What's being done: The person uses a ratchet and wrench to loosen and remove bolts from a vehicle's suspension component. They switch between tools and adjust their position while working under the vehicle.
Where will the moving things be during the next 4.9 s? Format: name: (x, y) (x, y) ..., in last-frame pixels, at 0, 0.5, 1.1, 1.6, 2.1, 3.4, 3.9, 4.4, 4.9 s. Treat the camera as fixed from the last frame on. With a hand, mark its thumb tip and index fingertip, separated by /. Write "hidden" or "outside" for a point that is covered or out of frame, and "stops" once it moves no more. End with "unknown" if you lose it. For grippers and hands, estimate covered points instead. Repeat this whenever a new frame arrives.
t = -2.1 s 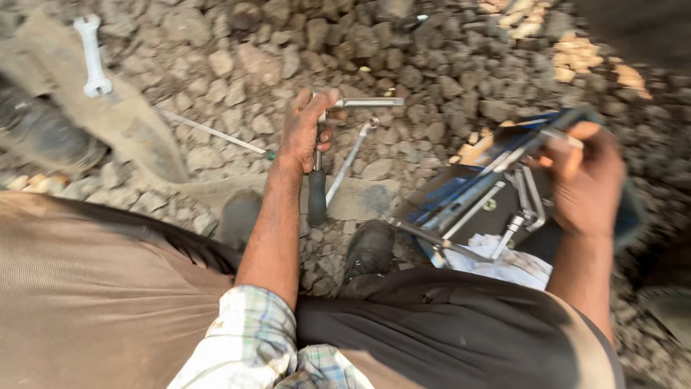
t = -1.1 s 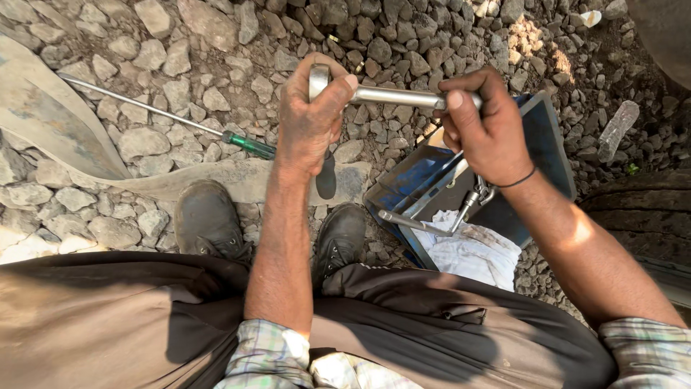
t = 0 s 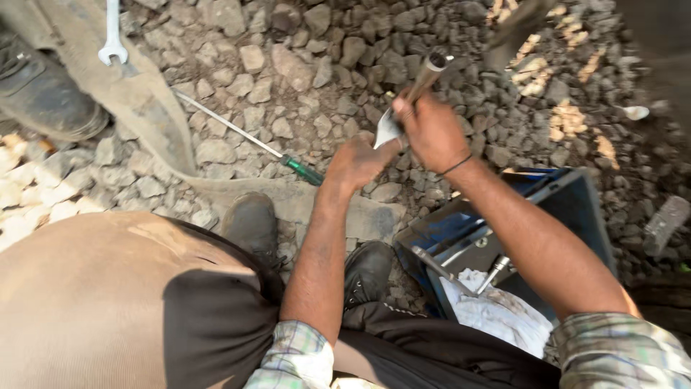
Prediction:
ratchet with black grip and extension bar: (380, 138) (363, 45) (364, 37) (333, 135) (389, 132) (322, 163) stops
L-shaped steel socket wrench: (451, 279) (451, 279) (451, 279) (451, 279) (451, 279) (657, 287) (612, 331) (507, 336) (524, 300)
small steel socket: (436, 61) hidden hidden (428, 78) (466, 210) hidden hidden (545, 295) hidden
left hand: (398, 143)/(386, 155) (343, 60)/(373, 43) (385, 62)/(355, 42) (348, 56)/(362, 74) (422, 113)/(420, 120) (585, 291)/(626, 243) (581, 299)/(565, 295) (533, 369)/(466, 332) (549, 322)/(512, 280)
right hand: (396, 95)/(406, 96) (445, 9)/(446, 14) (452, 6)/outside (392, 76)/(380, 68) (448, 191)/(443, 213) outside (577, 317)/(588, 278) (505, 365)/(509, 340) (452, 244)/(446, 230)

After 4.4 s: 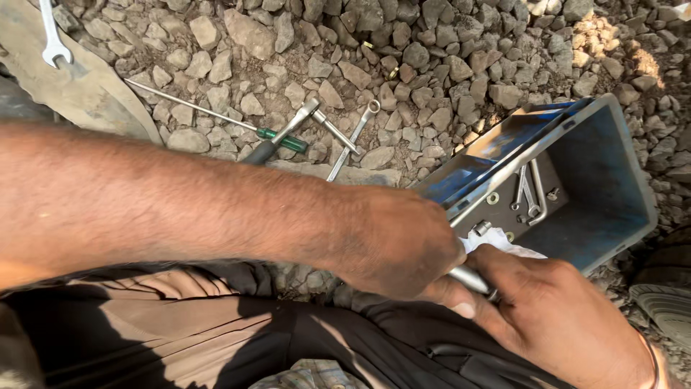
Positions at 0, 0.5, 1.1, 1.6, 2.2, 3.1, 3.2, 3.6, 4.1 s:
ratchet with black grip and extension bar: (281, 135) (281, 135) (283, 131) (261, 78) (282, 83) (267, 136) (258, 157) (298, 85) outside
L-shaped steel socket wrench: (475, 281) (507, 241) (531, 211) (516, 205) stops
chrome socket: hidden hidden (570, 247) (464, 151) (441, 127) (478, 180) (425, 185) (426, 33) hidden
left hand: (463, 308)/(406, 279) (491, 257)/(463, 219) (290, 133)/(282, 119) (320, 61)/(315, 53) (320, 62)/(322, 38) (341, 69)/(323, 94) (351, 77)/(336, 103) (330, 95)/(320, 109) outside
right hand: (476, 311)/(484, 286) (412, 193)/(407, 180) (591, 207)/(557, 221) (440, 154)/(450, 137) (411, 121)/(417, 93) (410, 169)/(462, 105) (367, 192)/(409, 112) (354, 40)/(365, 42) outside

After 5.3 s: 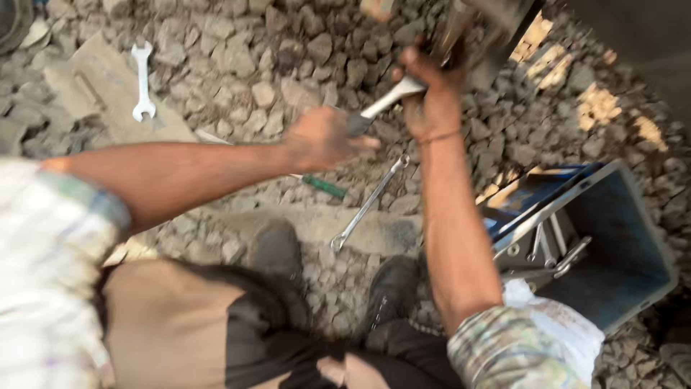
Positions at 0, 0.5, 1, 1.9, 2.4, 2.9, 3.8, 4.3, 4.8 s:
ratchet with black grip and extension bar: (373, 111) (363, 69) (346, 57) (361, 51) (346, 37) (384, 125) (386, 107) (431, 143) (382, 116)
chrome socket: hidden (470, 24) (438, 24) (448, 24) (437, 20) (445, 26) outside (433, 13) hidden
left hand: (364, 143)/(341, 140) (331, 108)/(322, 96) (311, 77)/(292, 60) (321, 72)/(302, 69) (308, 44)/(288, 39) (364, 161)/(350, 159) (369, 149)/(349, 159) (454, 179)/(446, 189) (388, 171)/(375, 166)
right hand: (417, 56)/(435, 28) (488, 34)/(454, 46) (454, 30)/(431, 55) (476, 39)/(444, 30) (466, 27)/(436, 43) (455, 11)/(426, 40) (459, 40)/(422, 39) (444, 35)/(417, 62) (470, 26)/(444, 33)

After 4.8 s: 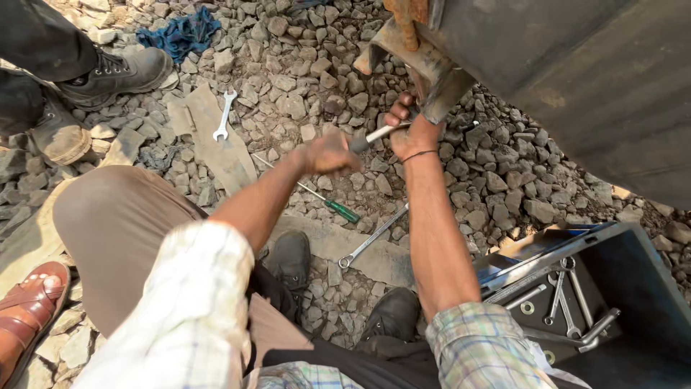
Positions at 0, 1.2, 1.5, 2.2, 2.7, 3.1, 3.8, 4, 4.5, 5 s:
ratchet with black grip and extension bar: (374, 136) (377, 140) (365, 107) (373, 83) (392, 152) (363, 105) (376, 83) (372, 129) (369, 94) (395, 166)
left hand: (372, 174)/(365, 170) (369, 160)/(360, 161) (345, 132)/(335, 124) (336, 95)/(332, 78) (384, 189)/(373, 192) (351, 123)/(342, 120) (339, 96)/(334, 84) (364, 155)/(353, 156) (344, 104)/(337, 94) (372, 204)/(370, 197)
right hand: (441, 82)/(422, 86) (426, 73)/(412, 86) (438, 80)/(422, 88) (451, 81)/(432, 86) (429, 69)/(408, 89) (453, 77)/(426, 81) (455, 84)/(435, 77) (444, 72)/(422, 85) (457, 83)/(430, 79) (414, 79)/(404, 106)

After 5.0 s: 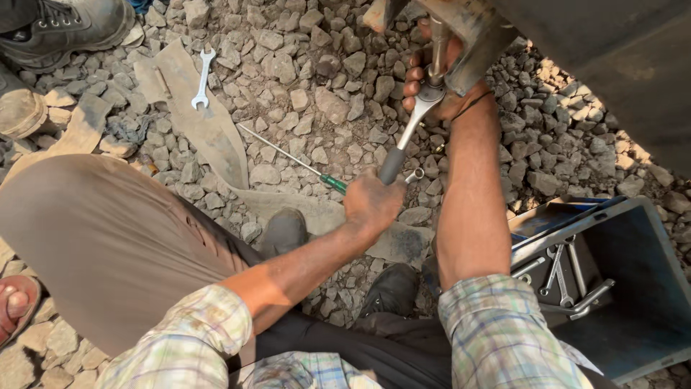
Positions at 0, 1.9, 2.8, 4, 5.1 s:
ratchet with black grip and extension bar: (405, 140) (420, 152) (406, 132) (389, 114) (380, 49)
left hand: (379, 184)/(376, 176) (411, 185)/(400, 197) (395, 163)/(368, 154) (360, 146)/(344, 141) (355, 60)/(346, 44)
right hand: (428, 33)/(414, 68) (454, 65)/(439, 76) (429, 52)/(428, 61) (459, 30)/(440, 51) (483, 39)/(459, 37)

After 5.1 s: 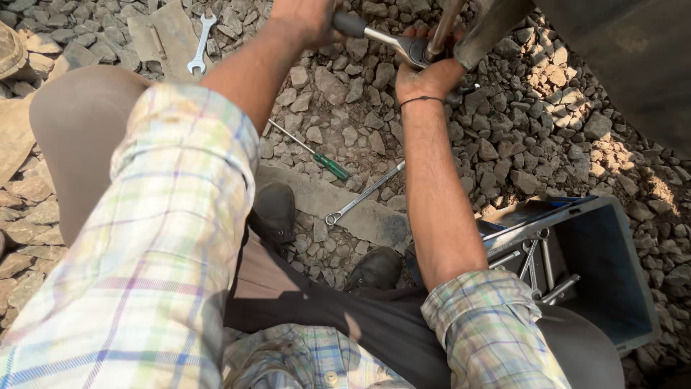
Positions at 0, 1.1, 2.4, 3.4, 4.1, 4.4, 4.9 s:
ratchet with black grip and extension bar: (375, 35) (370, 81) (387, 23) (387, 46) (385, 105) (390, 54) (395, 38)
chrome socket: hidden hidden hidden (450, 7) outside (471, 24) outside
left hand: (350, 42)/(342, 25) (341, 111)/(335, 107) unknown
right hand: (471, 37)/(449, 32) (460, 22)/(437, 30) (485, 35)/(464, 24) (491, 44)/(454, 25) (449, 59)/(402, 94) (425, 25)/(408, 49) (418, 20)/(404, 45)

